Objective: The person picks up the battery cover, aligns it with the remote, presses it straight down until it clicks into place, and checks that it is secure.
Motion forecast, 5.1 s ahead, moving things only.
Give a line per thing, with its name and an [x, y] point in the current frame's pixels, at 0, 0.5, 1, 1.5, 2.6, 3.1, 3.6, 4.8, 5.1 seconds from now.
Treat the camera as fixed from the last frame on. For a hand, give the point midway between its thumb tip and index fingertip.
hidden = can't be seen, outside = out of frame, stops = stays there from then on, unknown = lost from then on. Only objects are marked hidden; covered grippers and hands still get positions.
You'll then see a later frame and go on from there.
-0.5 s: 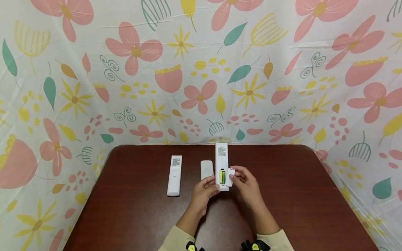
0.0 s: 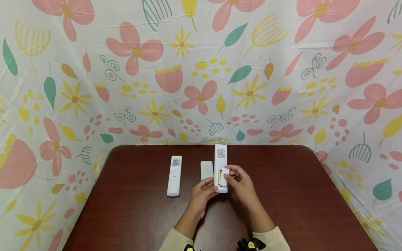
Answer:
white battery cover: [224, 177] [222, 178] [221, 178] [220, 180] [219, 182] stops
right hand: [232, 171] [229, 173] [227, 173] [226, 175] [225, 177] [228, 171] [225, 174] stops

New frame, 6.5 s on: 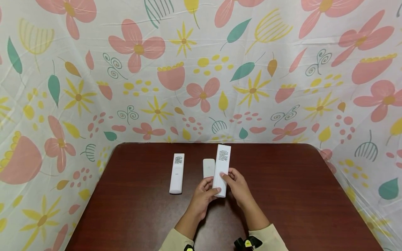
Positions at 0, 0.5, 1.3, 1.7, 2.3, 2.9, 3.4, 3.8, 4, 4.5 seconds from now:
long white remote control: [222, 170] [222, 170] [224, 169] [227, 168] [231, 168] [236, 168] stops
white battery cover: [220, 181] [220, 181] [224, 180] [227, 180] [230, 178] [235, 178] [237, 178] stops
left hand: [225, 183] [226, 183] [228, 182] [229, 182] [231, 184] [236, 187] [238, 188] [239, 190] [240, 190] [242, 191]
right hand: [227, 173] [227, 172] [231, 169] [235, 169] [239, 168] [244, 168] [246, 168] stops

